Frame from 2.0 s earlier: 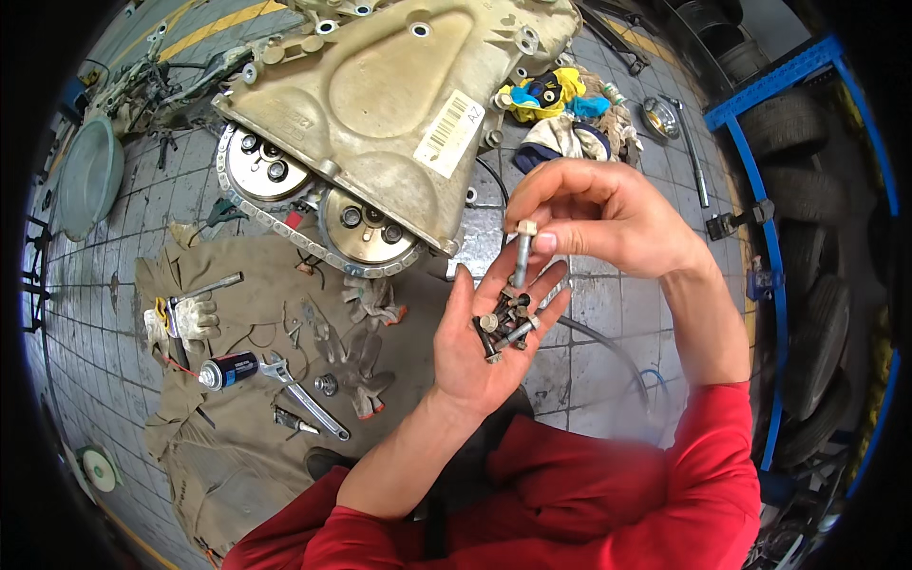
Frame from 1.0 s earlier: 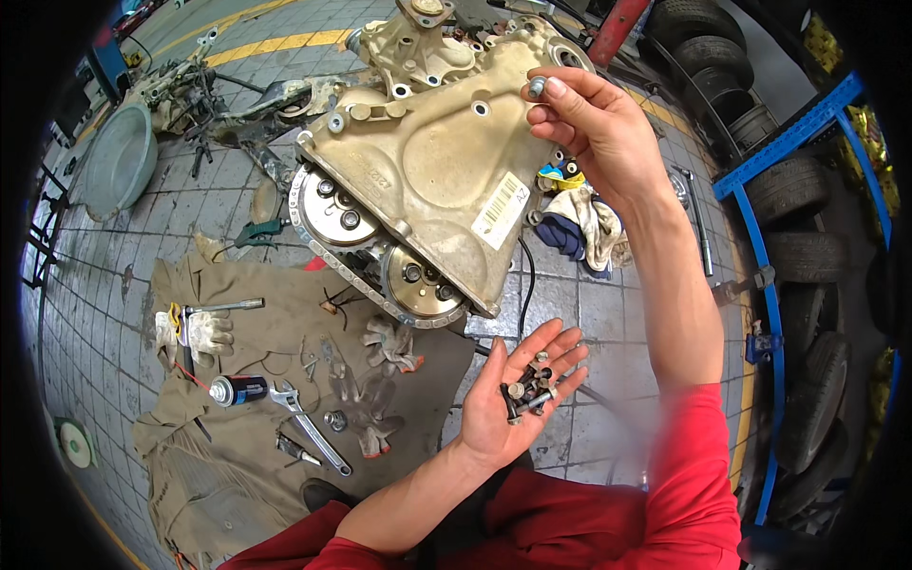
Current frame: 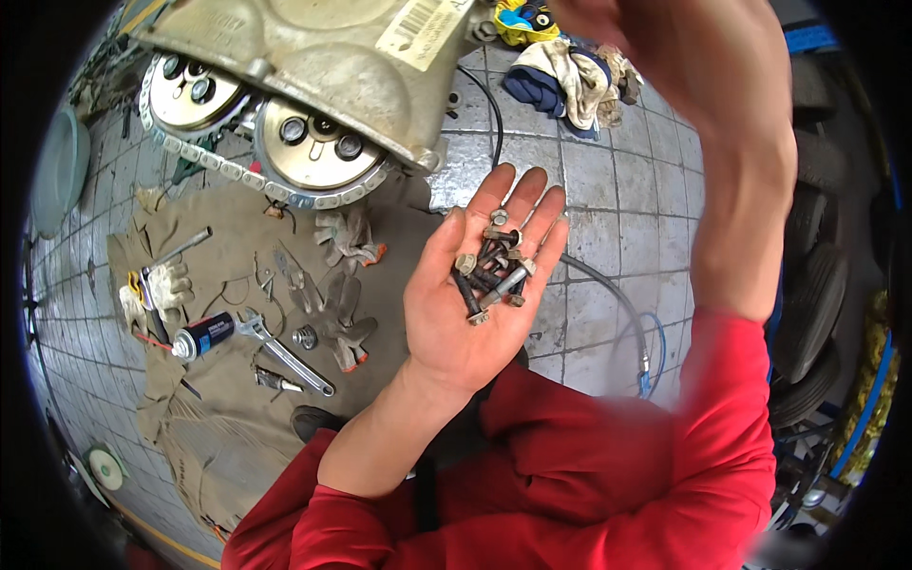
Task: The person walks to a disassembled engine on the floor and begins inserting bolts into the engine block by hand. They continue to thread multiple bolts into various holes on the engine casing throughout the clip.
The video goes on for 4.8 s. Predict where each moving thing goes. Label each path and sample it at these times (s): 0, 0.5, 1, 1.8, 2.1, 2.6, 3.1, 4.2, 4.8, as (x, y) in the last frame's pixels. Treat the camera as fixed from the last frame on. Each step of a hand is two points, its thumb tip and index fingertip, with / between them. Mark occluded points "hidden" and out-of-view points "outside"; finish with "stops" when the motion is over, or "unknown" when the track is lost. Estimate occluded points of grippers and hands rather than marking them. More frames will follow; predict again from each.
handful of bolts: (492, 268) (484, 266) (479, 268) (467, 268) (464, 272) (471, 275) (475, 276) (478, 279) (489, 276)
long silver flange bolt: (541, 84) (575, 213) (503, 70) outside outside outside outside hidden hidden
long silver flange bolt: (506, 284) (524, 260) (501, 264) (467, 272) (466, 274) (473, 278) (477, 280) (480, 283) (483, 296)
left hand: (438, 211)/(492, 170) (431, 204)/(495, 160) (426, 211)/(484, 166) (453, 236)/(464, 232) (448, 237)/(461, 234) (453, 239)/(468, 236) (458, 240)/(474, 239) (461, 244)/(479, 242) (454, 242)/(485, 226)
right hand: outside (544, 251)/(539, 233) (537, 256)/(526, 228) outside outside outside outside outside outside

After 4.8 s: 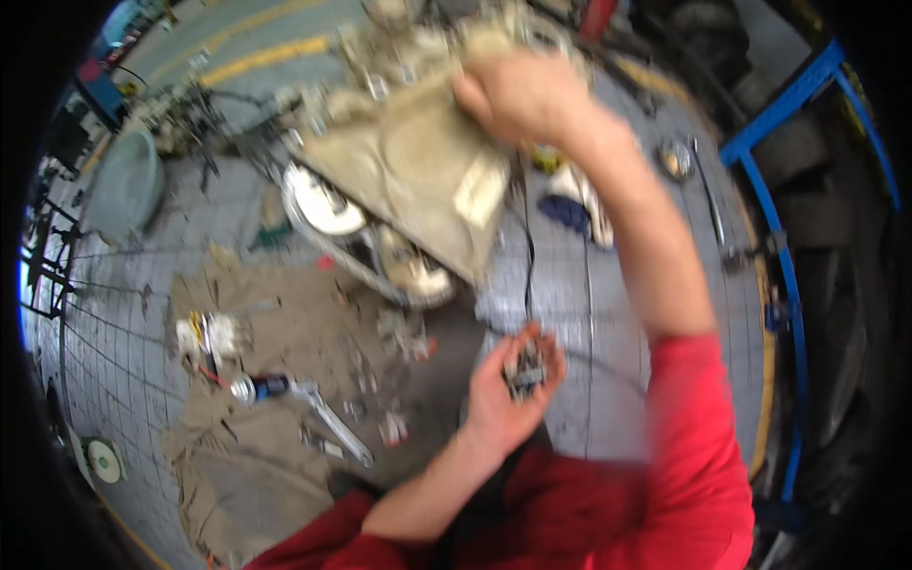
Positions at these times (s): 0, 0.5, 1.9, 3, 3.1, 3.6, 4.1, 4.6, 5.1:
left hand: (498, 342)/(524, 331) (487, 333)/(531, 304) (486, 330)/(531, 303) (473, 326)/(524, 297) (474, 326)/(525, 297) unknown
right hand: (455, 85)/(475, 91) (448, 67)/(474, 77) (448, 78)/(467, 76) (436, 71)/(466, 73) (435, 72)/(464, 73) (447, 65)/(478, 81) (432, 78)/(472, 72) (438, 94)/(467, 82) (442, 93)/(486, 84)

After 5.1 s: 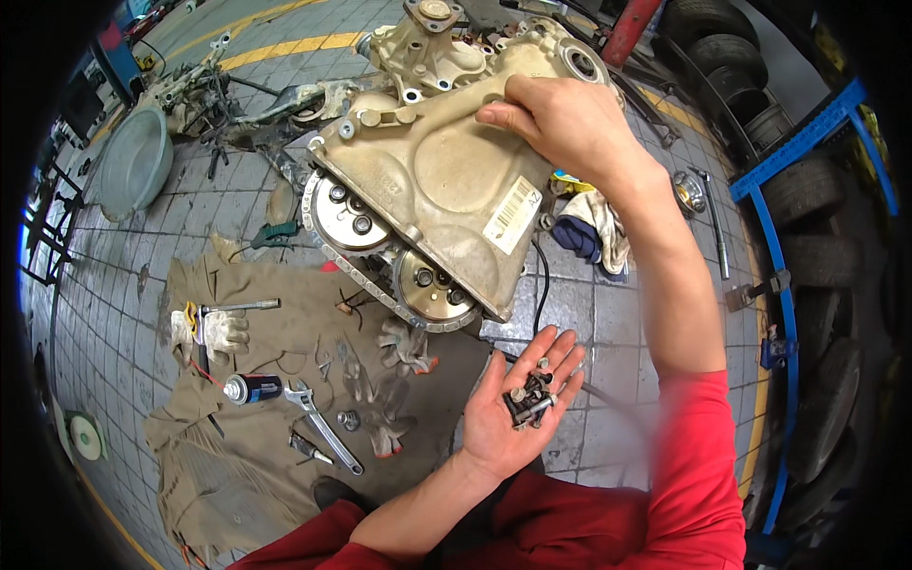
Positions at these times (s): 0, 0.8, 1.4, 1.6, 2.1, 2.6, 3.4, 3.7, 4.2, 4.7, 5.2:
handful of bolts: (529, 398) (532, 397) (534, 396) (554, 388) (635, 386) (653, 407) (634, 398) (629, 398) (632, 400) (631, 398) (637, 405)
long silver flange bolt: hidden hidden (488, 105) (503, 110) (536, 121) hidden hidden (534, 119) (505, 76) (468, 92) hidden
long silver flange bolt: (534, 409) (536, 409) (538, 408) (557, 399) hidden hidden hidden hidden hidden hidden hidden
right hand: (486, 112)/(528, 108) (495, 115)/(521, 105) (499, 114)/(518, 98) (515, 123)/(526, 106) (551, 128)/(553, 111) (554, 123)/(574, 121) (536, 130)/(556, 127) (550, 126)/(558, 118) (531, 79)/(544, 70) (481, 92)/(503, 84) (485, 87)/(519, 89)

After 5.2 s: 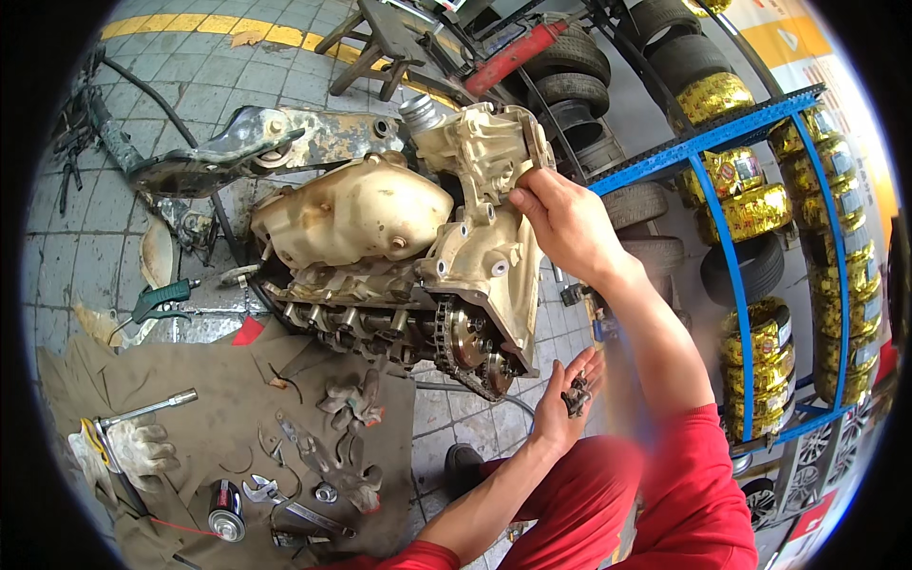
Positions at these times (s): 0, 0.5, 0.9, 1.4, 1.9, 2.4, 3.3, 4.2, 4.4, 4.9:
handful of bolts: (576, 395) (581, 393) (601, 389) (583, 393) (560, 372) (539, 355) (519, 343) (512, 356) stops
long silver flange bolt: hidden hidden hidden hidden hidden (544, 360) hidden (471, 128) (468, 127) (495, 135)
left hand: (554, 361)/(591, 350) (557, 357)/(597, 346) (579, 352)/(616, 343) (565, 357)/(602, 350) (543, 337)/(572, 329) (517, 324)/(542, 309) (508, 321)/(518, 305) (502, 337)/(509, 318) stops
right hand: (514, 195)/(527, 197) (516, 188)/(525, 201) (521, 181)/(528, 200) (507, 187)/(515, 186) (486, 174)/(487, 168) (495, 191)/(481, 179) (581, 219)/(581, 206) (492, 136)/(496, 124) (490, 134)/(498, 127) (506, 137)/(508, 124)

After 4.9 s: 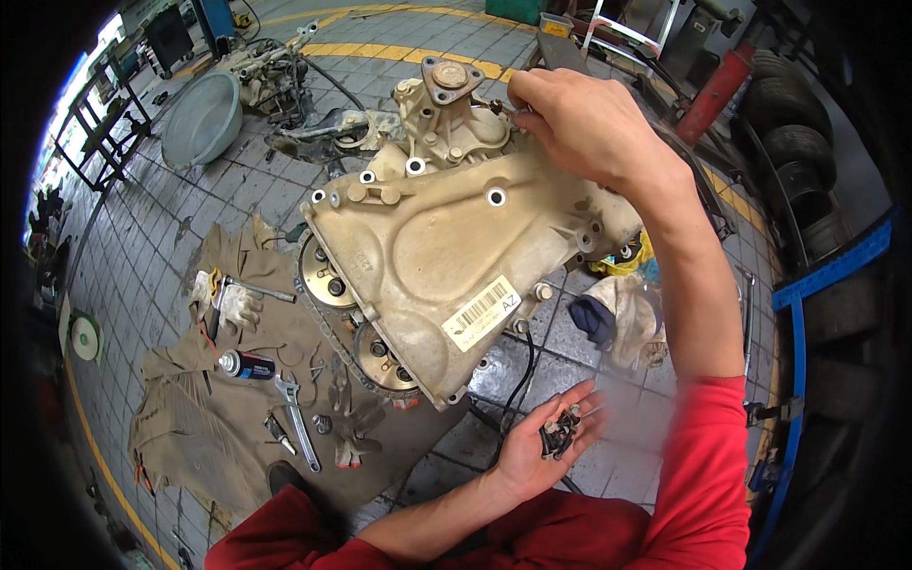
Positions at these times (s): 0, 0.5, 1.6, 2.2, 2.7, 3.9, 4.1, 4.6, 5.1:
handful of bolts: (559, 432) (576, 432) (564, 455) (543, 429) (540, 426) (544, 417) (553, 420) stops
long silver flange bolt: (504, 110) (520, 99) (488, 108) hidden hidden hidden hidden hidden hidden
long dark flange bolt: hidden hidden hidden hidden hidden (535, 230) (493, 193) (480, 200) (482, 202)
left hand: (556, 399)/(589, 385) (582, 398)/(606, 387) (575, 423)/(600, 409) (536, 389)/(576, 367) (529, 380)/(575, 358) (523, 370)/(573, 351) (533, 373)/(583, 357) stops
right hand: (512, 108)/(533, 98) (537, 110)/(558, 108) (514, 109)/(540, 109) (507, 105)/(530, 110) (508, 122)/(538, 128) (573, 239)/(561, 218) (525, 192)/(521, 172) (507, 196)/(510, 178) (494, 203)/(524, 189)

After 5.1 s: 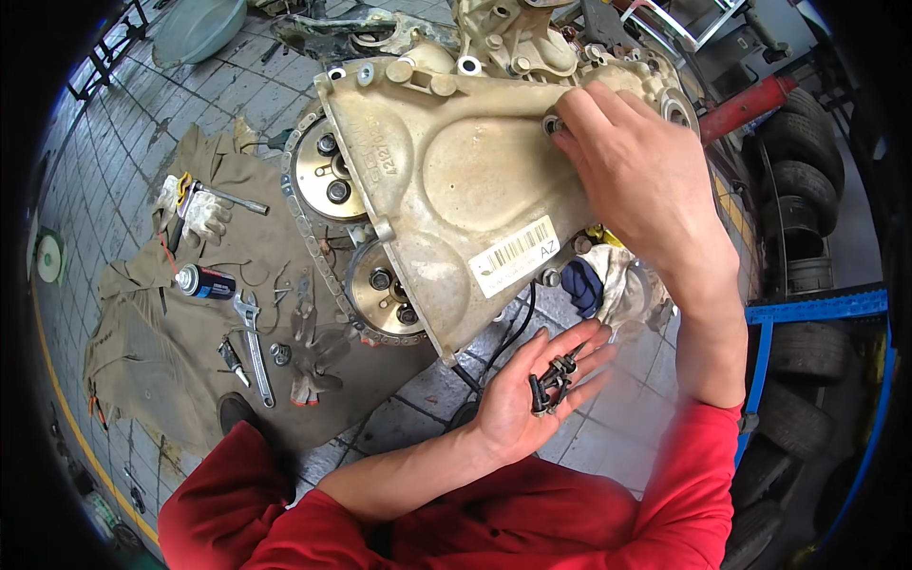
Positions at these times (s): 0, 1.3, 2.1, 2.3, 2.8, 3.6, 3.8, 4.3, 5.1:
handful of bolts: (553, 382) (547, 379) (560, 408) (562, 407) (550, 393) (550, 387) (550, 382) (551, 369) hidden
left hand: (542, 328)/(593, 326) (522, 321)/(580, 317) (499, 349)/(605, 401) (496, 346)/(601, 395) (508, 327)/(585, 369) (533, 322)/(589, 333) (531, 323)/(582, 328) (537, 324)/(563, 329) (569, 382)/(593, 388)
right hand: (555, 132)/(589, 128) (578, 127)/(609, 139) (572, 137)/(606, 138) (550, 115)/(585, 121) (553, 123)/(582, 120) (581, 391)/(590, 340) (560, 430)/(553, 399) (606, 321)/(602, 294) (467, 60)/(501, 50)

